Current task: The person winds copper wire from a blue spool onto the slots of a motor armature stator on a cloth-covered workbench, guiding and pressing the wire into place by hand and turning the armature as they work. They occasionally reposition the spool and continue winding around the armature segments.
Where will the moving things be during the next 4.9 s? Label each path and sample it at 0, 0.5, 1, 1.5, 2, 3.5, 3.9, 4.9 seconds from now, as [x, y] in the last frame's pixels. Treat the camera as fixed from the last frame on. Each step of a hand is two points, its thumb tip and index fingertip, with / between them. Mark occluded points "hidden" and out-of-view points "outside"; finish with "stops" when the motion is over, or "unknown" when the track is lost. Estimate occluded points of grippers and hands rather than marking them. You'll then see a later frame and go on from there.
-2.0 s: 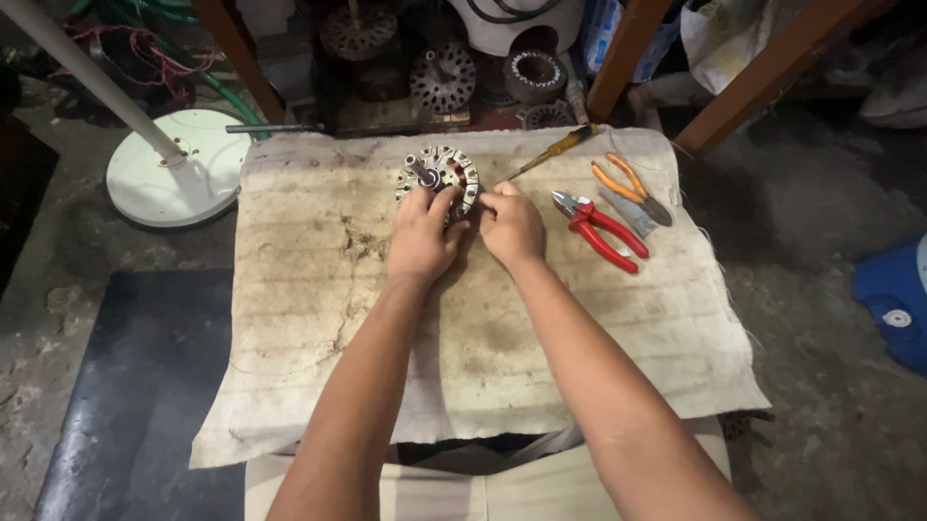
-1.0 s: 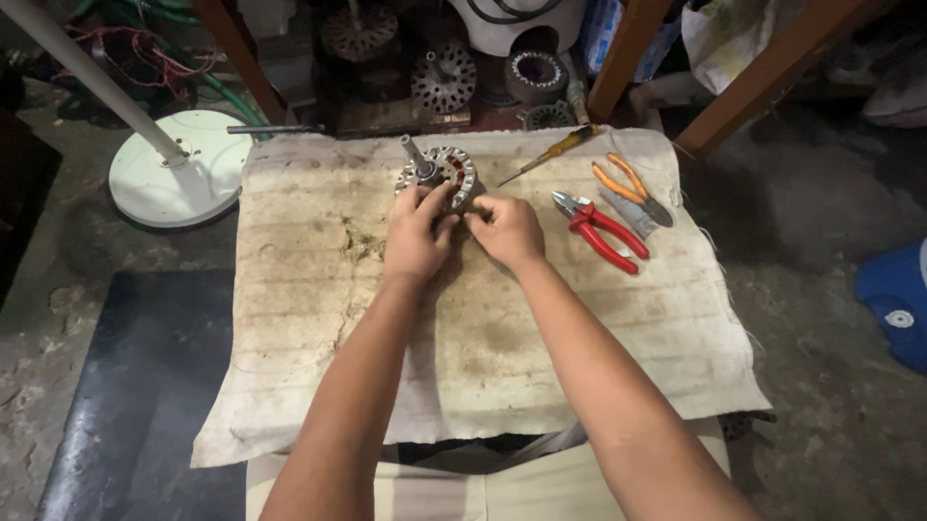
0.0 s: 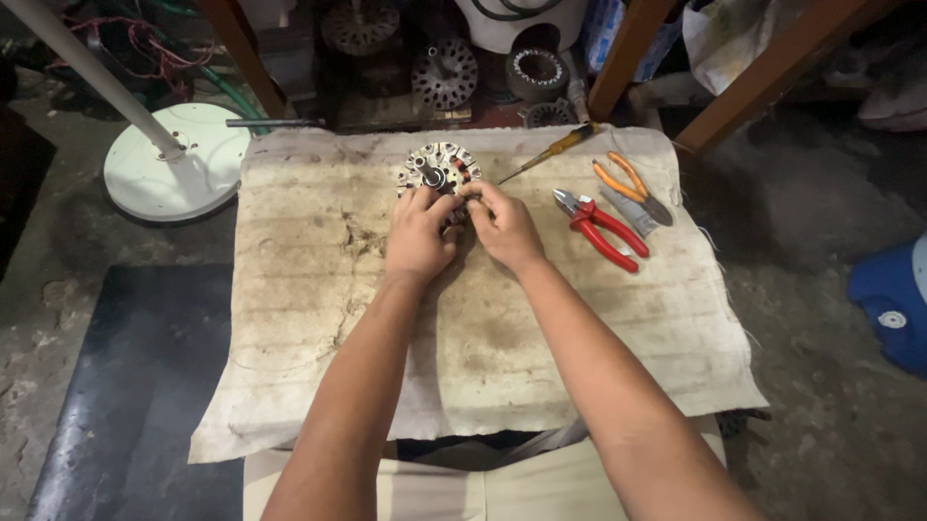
left hand: [452, 232]/[460, 203] [451, 234]/[469, 194] [455, 232]/[463, 182] [458, 216]/[454, 178] [460, 225]/[462, 184] [461, 229]/[456, 186] [454, 216]/[452, 192] [457, 229]/[460, 196]
right hand: [472, 204]/[465, 192] [485, 194]/[487, 183] [496, 186]/[500, 179] [481, 207]/[475, 199] [489, 198]/[482, 201] [490, 197]/[490, 184] [480, 207]/[475, 197] [475, 199]/[474, 191]

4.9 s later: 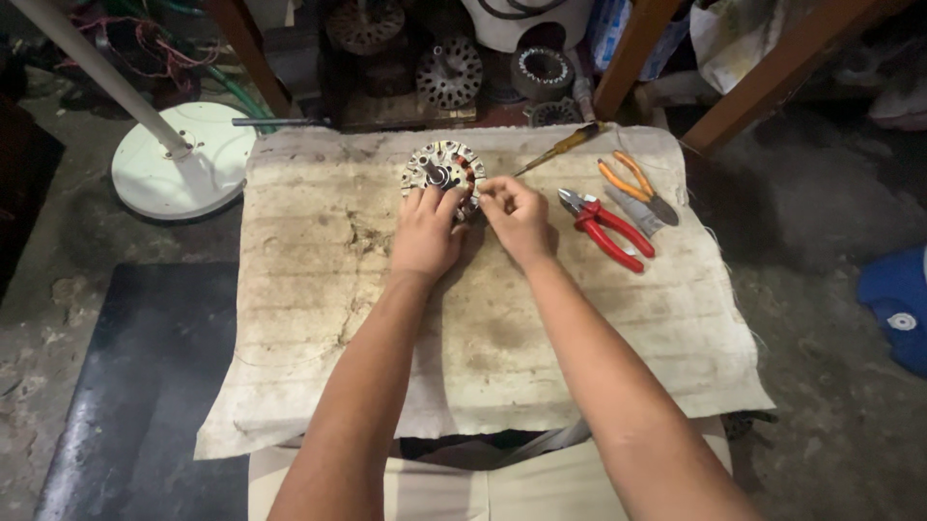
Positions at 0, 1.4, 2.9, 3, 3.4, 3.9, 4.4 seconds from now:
right hand: [480, 199]/[479, 190] [494, 175]/[500, 181] [482, 196]/[473, 186] [481, 192]/[482, 180] [489, 182]/[496, 182] [491, 188]/[492, 181] [492, 198]/[490, 187]

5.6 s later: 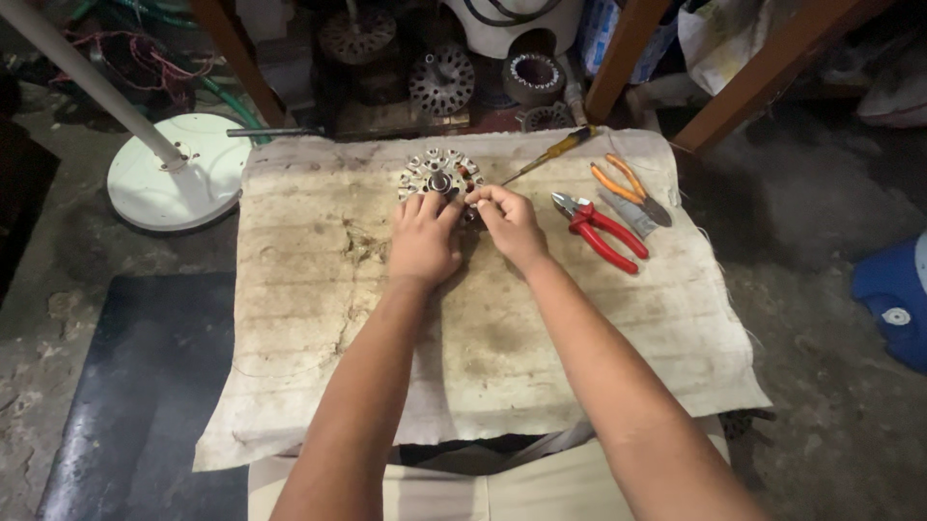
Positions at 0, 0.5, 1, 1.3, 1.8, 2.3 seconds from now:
left hand: [460, 241]/[461, 196] [457, 235]/[466, 194] [459, 233]/[463, 186] [459, 234]/[462, 186] [458, 216]/[447, 181] [456, 222]/[453, 184]
right hand: [481, 201]/[469, 199] [476, 192]/[486, 192] [490, 190]/[495, 187] [487, 200]/[485, 187] [480, 203]/[473, 196] [483, 201]/[474, 200]

